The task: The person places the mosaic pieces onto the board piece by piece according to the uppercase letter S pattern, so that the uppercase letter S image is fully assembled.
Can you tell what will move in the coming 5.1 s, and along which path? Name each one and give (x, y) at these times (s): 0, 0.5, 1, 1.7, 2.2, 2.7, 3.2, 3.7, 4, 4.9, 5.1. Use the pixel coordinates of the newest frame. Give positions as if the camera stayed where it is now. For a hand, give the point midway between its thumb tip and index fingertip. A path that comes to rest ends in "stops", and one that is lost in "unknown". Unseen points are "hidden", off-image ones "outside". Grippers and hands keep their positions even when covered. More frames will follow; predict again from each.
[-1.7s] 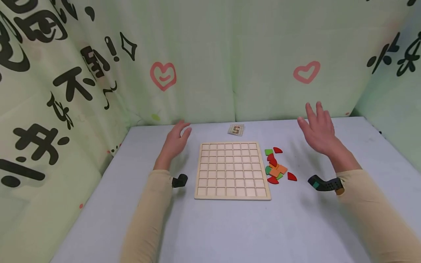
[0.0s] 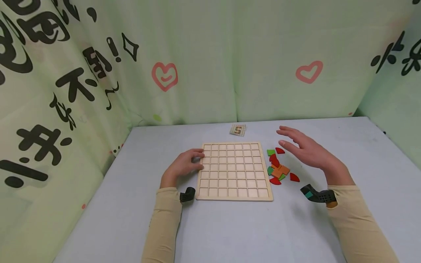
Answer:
red quarter-circle tile: (276, 163) (276, 163) (276, 163) (276, 163) (276, 163) (277, 161) (277, 161) (272, 157) (263, 155) (242, 150) (240, 150)
right hand: (282, 138) (284, 142) (279, 161) (277, 164) (279, 163) (278, 163) (279, 162) (275, 158) (266, 155) (246, 151) (244, 151)

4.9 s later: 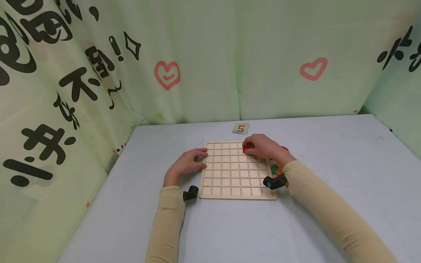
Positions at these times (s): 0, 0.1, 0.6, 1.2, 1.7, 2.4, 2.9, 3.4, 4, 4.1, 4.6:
right hand: (249, 150) (247, 150) (245, 151) (245, 151) (245, 152) (272, 141) (281, 150) (288, 149) (283, 160) (284, 159) (284, 157)

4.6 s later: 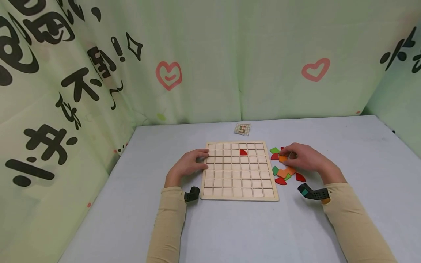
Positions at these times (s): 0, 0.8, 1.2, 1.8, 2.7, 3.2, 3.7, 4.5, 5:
orange square tile: (283, 159) (290, 163) (291, 163) (287, 159) (274, 152) (251, 152) (236, 152) stops
right hand: (286, 158) (288, 155) (292, 161) (287, 158) (275, 152) (253, 152) (239, 152) (239, 152) (252, 147)

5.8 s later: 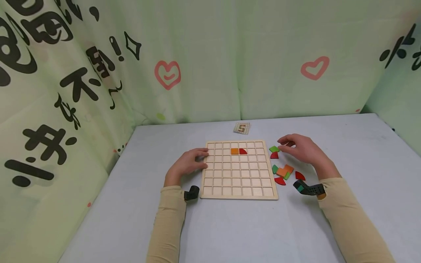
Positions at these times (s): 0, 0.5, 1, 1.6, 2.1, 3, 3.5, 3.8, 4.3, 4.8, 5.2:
red quarter-circle tile: (274, 156) (274, 155) (277, 155) (278, 155) (278, 155) (242, 149) (226, 150) stops
right hand: (282, 145) (278, 153) (281, 156) (282, 156) (281, 154) (247, 151) (231, 150) (230, 152) (231, 152) (232, 150) (257, 141)

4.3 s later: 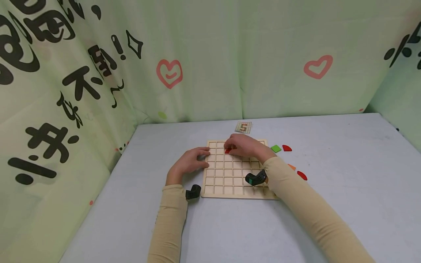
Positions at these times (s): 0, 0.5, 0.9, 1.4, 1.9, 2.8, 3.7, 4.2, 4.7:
light green square tile: (276, 148) (276, 148) (276, 148) (276, 148) (276, 148) (277, 149) (277, 148) (276, 145) (261, 149)
right hand: (232, 151) (234, 149) (259, 141) (280, 144) (281, 147) (280, 149) (281, 148) (279, 146) (263, 149)

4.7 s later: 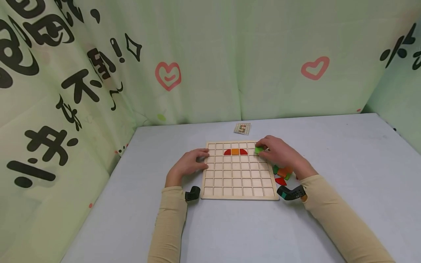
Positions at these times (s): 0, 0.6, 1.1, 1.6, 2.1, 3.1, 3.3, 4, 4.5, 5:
light green square tile: (259, 150) (237, 158) (230, 157) stops
right hand: (262, 150) (241, 158) (233, 157) (231, 157) (231, 157) (268, 158) (279, 160) (277, 168) (279, 163) (280, 161)

